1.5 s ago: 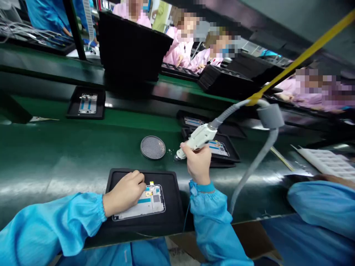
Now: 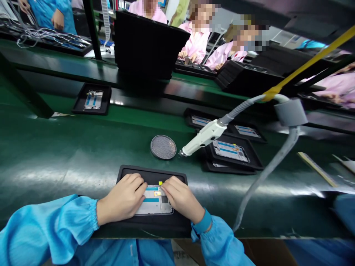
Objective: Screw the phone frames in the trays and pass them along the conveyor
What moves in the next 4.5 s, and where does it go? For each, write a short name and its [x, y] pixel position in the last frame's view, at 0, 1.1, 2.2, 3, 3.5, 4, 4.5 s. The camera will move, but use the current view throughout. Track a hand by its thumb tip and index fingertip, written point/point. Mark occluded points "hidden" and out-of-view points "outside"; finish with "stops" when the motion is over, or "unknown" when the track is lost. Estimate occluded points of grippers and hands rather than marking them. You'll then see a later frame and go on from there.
white electric screwdriver: [204, 137] [204, 137] [204, 137] [202, 156] [200, 170] [190, 166] [181, 161]
left hand: [144, 194]/[148, 185] [147, 199]/[152, 188] [145, 197]/[148, 191] [156, 198]/[154, 184] [154, 181]/[158, 181] [154, 180]/[158, 183] [153, 196]/[153, 193]
right hand: [164, 188]/[160, 190] [163, 186]/[164, 193] [164, 187]/[173, 188] unknown

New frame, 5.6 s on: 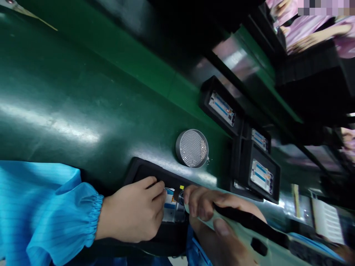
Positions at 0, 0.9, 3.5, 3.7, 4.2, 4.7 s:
black foam tray: [162, 207] [162, 207] hidden hidden [141, 96] [132, 33]
silver phone frame with blue strips: [164, 204] [185, 238] hidden hidden [140, 100] [131, 25]
left hand: [162, 217]/[159, 207] [174, 249]/[184, 231] unknown

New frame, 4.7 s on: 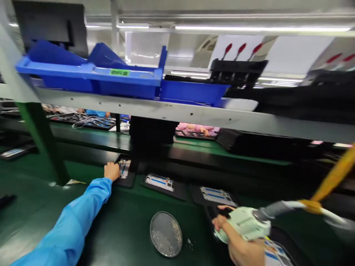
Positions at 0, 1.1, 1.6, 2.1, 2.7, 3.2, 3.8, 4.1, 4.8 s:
white electric screwdriver: hidden [248, 230] [180, 210] [178, 210] [183, 220] [168, 246] [163, 246] stops
black foam tray: [124, 171] [116, 168] stops
silver phone frame with blue strips: [124, 168] [116, 167] stops
black foam tray: [163, 185] hidden outside stops
silver phone frame with blue strips: [159, 183] hidden outside stops

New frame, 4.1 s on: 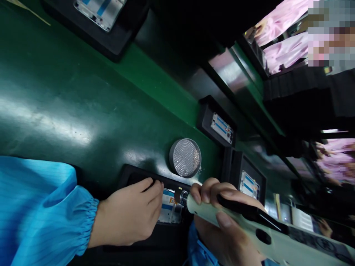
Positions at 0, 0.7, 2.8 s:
silver phone frame with blue strips: [159, 205] [159, 205] outside
left hand: [158, 223]/[165, 199] [159, 223]/[166, 202] outside/[187, 254]
right hand: [218, 208]/[229, 195] [215, 208]/[223, 201] unknown

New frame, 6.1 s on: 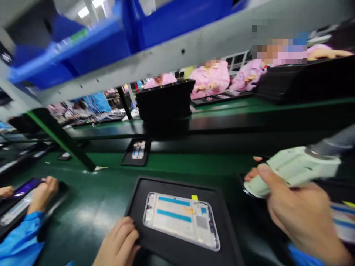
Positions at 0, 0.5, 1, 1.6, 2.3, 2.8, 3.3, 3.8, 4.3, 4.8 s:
white electric screwdriver: hidden [257, 183] [196, 179] [193, 181] [193, 182] [193, 182] [199, 235] [195, 234] stops
black foam tray: [180, 222] outside stops
silver phone frame with blue strips: [180, 220] outside stops
left hand: [133, 239]/[141, 235] outside outside outside outside/[183, 263] outside/[183, 264] outside/[183, 261] outside/[183, 260] stops

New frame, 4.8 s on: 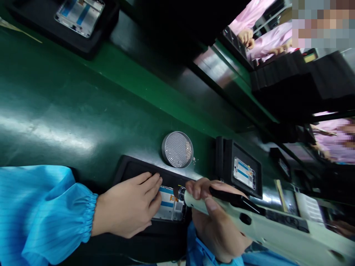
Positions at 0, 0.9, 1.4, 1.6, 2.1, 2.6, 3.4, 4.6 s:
white electric screwdriver: [266, 228] [262, 229] [284, 225] outside outside outside outside [349, 185]
black foam tray: [154, 199] [154, 199] [154, 199] [154, 199] [154, 199] [154, 199] [154, 199] [198, 54]
silver phone frame with blue strips: [160, 202] [160, 202] [161, 203] [179, 219] [206, 251] [206, 250] [210, 256] [223, 45]
left hand: [154, 222]/[162, 192] [154, 222]/[162, 193] [154, 215]/[161, 193] [163, 223]/[179, 211] [185, 255]/[190, 234] [180, 247]/[190, 230] [169, 237]/[191, 229] [186, 78]/[183, 65]
right hand: [206, 196]/[218, 187] [202, 195]/[210, 192] [224, 191]/[236, 181] [321, 177]/[343, 171] outside outside outside [324, 165]/[325, 160]

